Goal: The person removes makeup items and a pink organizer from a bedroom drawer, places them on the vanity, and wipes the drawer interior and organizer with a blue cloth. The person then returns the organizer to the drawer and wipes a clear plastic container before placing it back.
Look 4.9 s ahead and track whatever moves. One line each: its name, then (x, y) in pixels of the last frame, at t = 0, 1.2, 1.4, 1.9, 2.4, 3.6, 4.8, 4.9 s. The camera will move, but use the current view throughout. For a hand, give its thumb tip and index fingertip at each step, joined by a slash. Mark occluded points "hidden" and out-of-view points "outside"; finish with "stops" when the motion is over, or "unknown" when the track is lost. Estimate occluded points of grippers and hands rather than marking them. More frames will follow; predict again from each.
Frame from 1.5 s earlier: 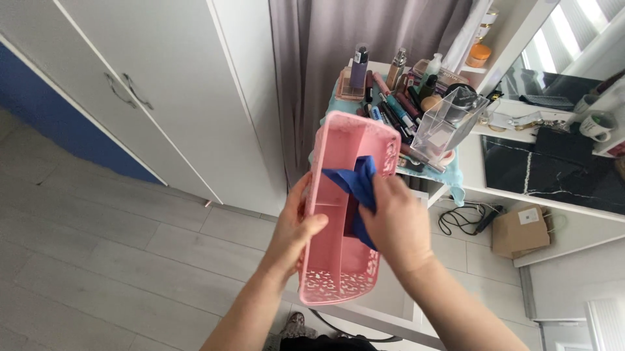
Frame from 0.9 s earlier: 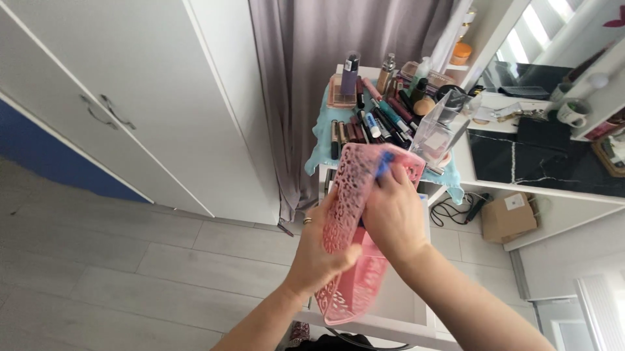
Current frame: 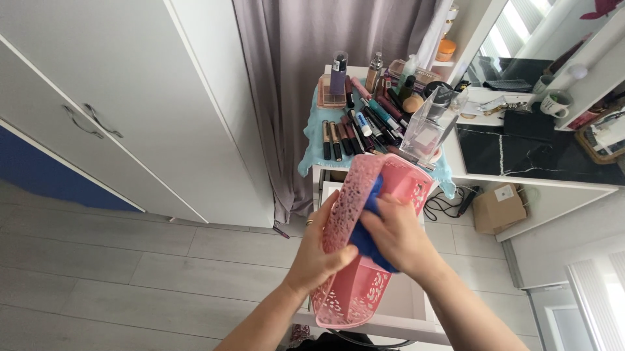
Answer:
pink plastic organizer basket: (369, 239) (368, 238) (363, 239) (370, 239) (371, 236) (359, 218) stops
blue cleaning cloth: (369, 226) (388, 184) (423, 200) (439, 209) (425, 216) (385, 203) (370, 248) (340, 259)
left hand: (355, 249)/(345, 193) (372, 256)/(356, 189) (365, 260)/(344, 196) (373, 263)/(356, 198) (370, 260)/(354, 194) (344, 240)/(325, 180) (341, 237)/(329, 181) (330, 229)/(320, 172)
right hand: (360, 211)/(362, 223) (369, 209)/(371, 181) (366, 204)/(369, 193) (366, 200)/(373, 191) (358, 221)/(359, 219) (364, 231)/(374, 222) (319, 271)/(314, 253) (323, 285)/(337, 286)

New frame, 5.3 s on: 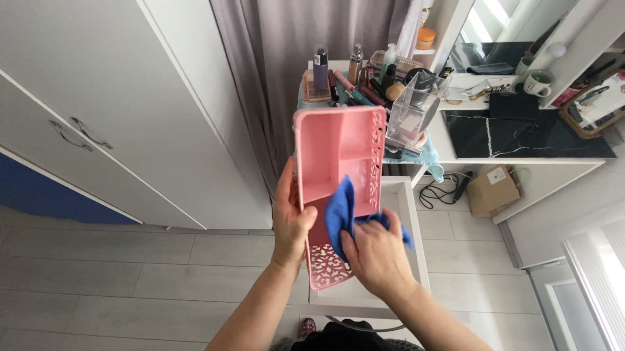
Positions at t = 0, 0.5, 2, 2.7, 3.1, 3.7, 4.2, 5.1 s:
pink plastic organizer basket: (340, 195) (350, 216) (344, 217) (348, 224) (358, 225) (355, 221) (378, 218) (379, 225)
blue cleaning cloth: (352, 219) (434, 156) (355, 214) (357, 233) (359, 172) (355, 205) (391, 203) (354, 229)
left hand: (313, 208)/(293, 161) (310, 211)/(301, 178) (332, 213)/(320, 172) (332, 226)/(321, 186) (344, 224)/(334, 175) (348, 217)/(346, 172) (331, 257)/(302, 184) (346, 240)/(335, 207)
right hand: (341, 235)/(351, 247) (428, 135)/(429, 141) (356, 232)/(348, 209) (347, 244)/(360, 229) (353, 189)/(358, 161) (340, 214)/(357, 203) (373, 205)/(391, 213) (341, 236)/(360, 227)

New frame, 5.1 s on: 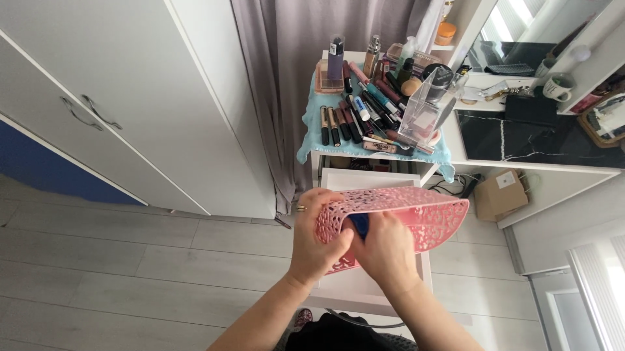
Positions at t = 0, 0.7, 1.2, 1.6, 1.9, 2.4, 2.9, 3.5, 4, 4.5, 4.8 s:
pink plastic organizer basket: (389, 222) (393, 228) (413, 241) (402, 203) (400, 206) (398, 216) (366, 189) (384, 203) (388, 171) (416, 175) (389, 195)
blue cleaning cloth: (360, 223) (357, 233) (355, 233) (335, 248) (338, 263) (342, 283) (426, 228) (384, 242) (413, 238) (456, 218) (441, 217)
left hand: (354, 235)/(344, 201) (354, 245)/(348, 207) (337, 232)/(340, 200) (321, 212)/(323, 188) (343, 223)/(341, 190) (343, 229)/(340, 195) (294, 198)/(293, 175) (312, 206)/(305, 180) (306, 204)/(308, 181) (320, 240)/(339, 177) (357, 242)/(342, 172)
right hand: (347, 231)/(367, 222) (339, 229)/(349, 220) (352, 250)/(358, 217) (341, 262)/(347, 245) (347, 257)/(335, 236) (335, 255)/(341, 259) (427, 228)/(433, 226) (380, 231)/(376, 211) (424, 225)/(421, 214) (431, 214)/(445, 183) (419, 218)/(423, 181)

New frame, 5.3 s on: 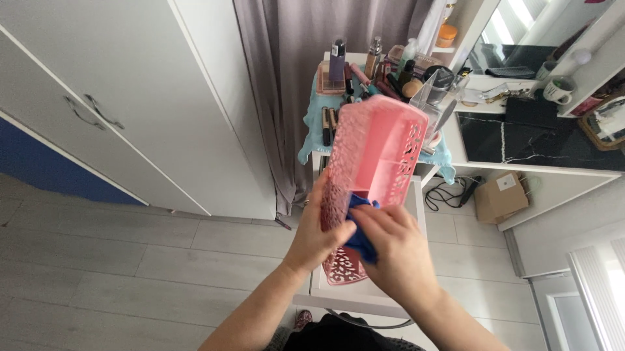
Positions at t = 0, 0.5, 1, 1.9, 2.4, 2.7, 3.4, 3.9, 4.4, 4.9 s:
pink plastic organizer basket: (371, 187) (380, 207) (374, 207) (382, 214) (292, 175) (329, 232) (359, 232) (357, 229) (351, 230) (351, 232)
blue cleaning cloth: (361, 227) (384, 214) (407, 201) (382, 208) (479, 248) (438, 263) (427, 264) (418, 257) (410, 260) (414, 268)
left hand: (350, 224)/(330, 169) (359, 241)/(342, 182) (359, 239)/(355, 174) (356, 238)/(345, 184) (238, 196)/(281, 184) (271, 205)/(307, 209) (338, 207)/(352, 223) (331, 225)/(329, 232) (328, 229)/(324, 225) (330, 227)/(323, 219)
right hand: (350, 250)/(351, 212) (346, 238)/(348, 244) (397, 220)/(417, 187) (368, 201)/(366, 189) (491, 212)/(489, 200) (438, 239)/(419, 227) (387, 223)/(395, 233) (383, 225)/(394, 230) (370, 228)/(381, 229) (373, 230)/(387, 230)

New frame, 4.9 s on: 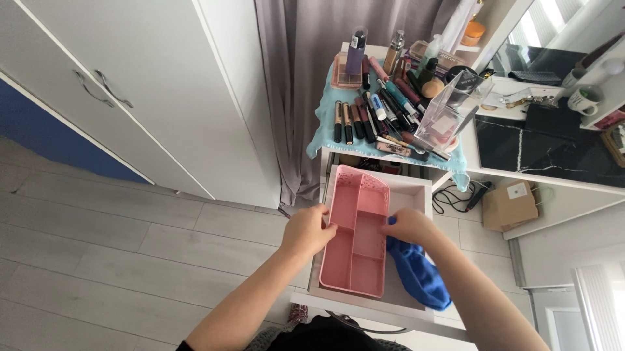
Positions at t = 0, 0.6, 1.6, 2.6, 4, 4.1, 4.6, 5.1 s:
blue cleaning cloth: (418, 273) (386, 239) (370, 249) (407, 252) (392, 254) (403, 254) (416, 268) (417, 268)
clear plastic container: (450, 113) (450, 113) (450, 113) (450, 113) (450, 113) (450, 113) (456, 105) (458, 99)
left hand: (334, 226)/(327, 217) (383, 241)/(382, 222) (347, 246)/(341, 237) (347, 232)/(334, 184) (384, 217)/(379, 212) (400, 189)/(388, 182) (461, 128)/(422, 111) (459, 119)/(427, 100)
right hand: (378, 231)/(392, 231) (415, 234)/(405, 203) (419, 245)/(432, 250) (492, 223)/(511, 217) (398, 246)/(399, 232) (413, 245)/(414, 238) (427, 258)/(427, 255) (429, 258)/(431, 256)

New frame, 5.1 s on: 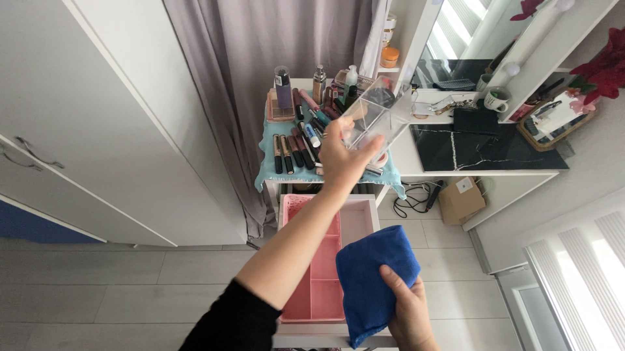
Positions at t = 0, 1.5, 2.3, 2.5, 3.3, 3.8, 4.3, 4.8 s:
blue cleaning cloth: (375, 281) (387, 259) (336, 291) (334, 287) (348, 289) (346, 269) (347, 270) (383, 260)
clear plastic container: (372, 122) (290, 238) (304, 260) (305, 257) (313, 255) (303, 240) (295, 243) (305, 248)
left hand: (381, 138)/(355, 123) (266, 228)/(287, 213) (296, 247)/(298, 205) (299, 247)/(290, 201) (304, 243)/(292, 201) (310, 237)/(293, 220) (307, 245)/(285, 213) (299, 241)/(293, 214)
right hand: (384, 270)/(387, 267) (412, 239)/(407, 233) (355, 296)/(341, 289) (340, 321)/(325, 283) (364, 284)/(351, 259) (327, 280)/(332, 264) (327, 275)/(331, 265) (388, 264)/(378, 247)

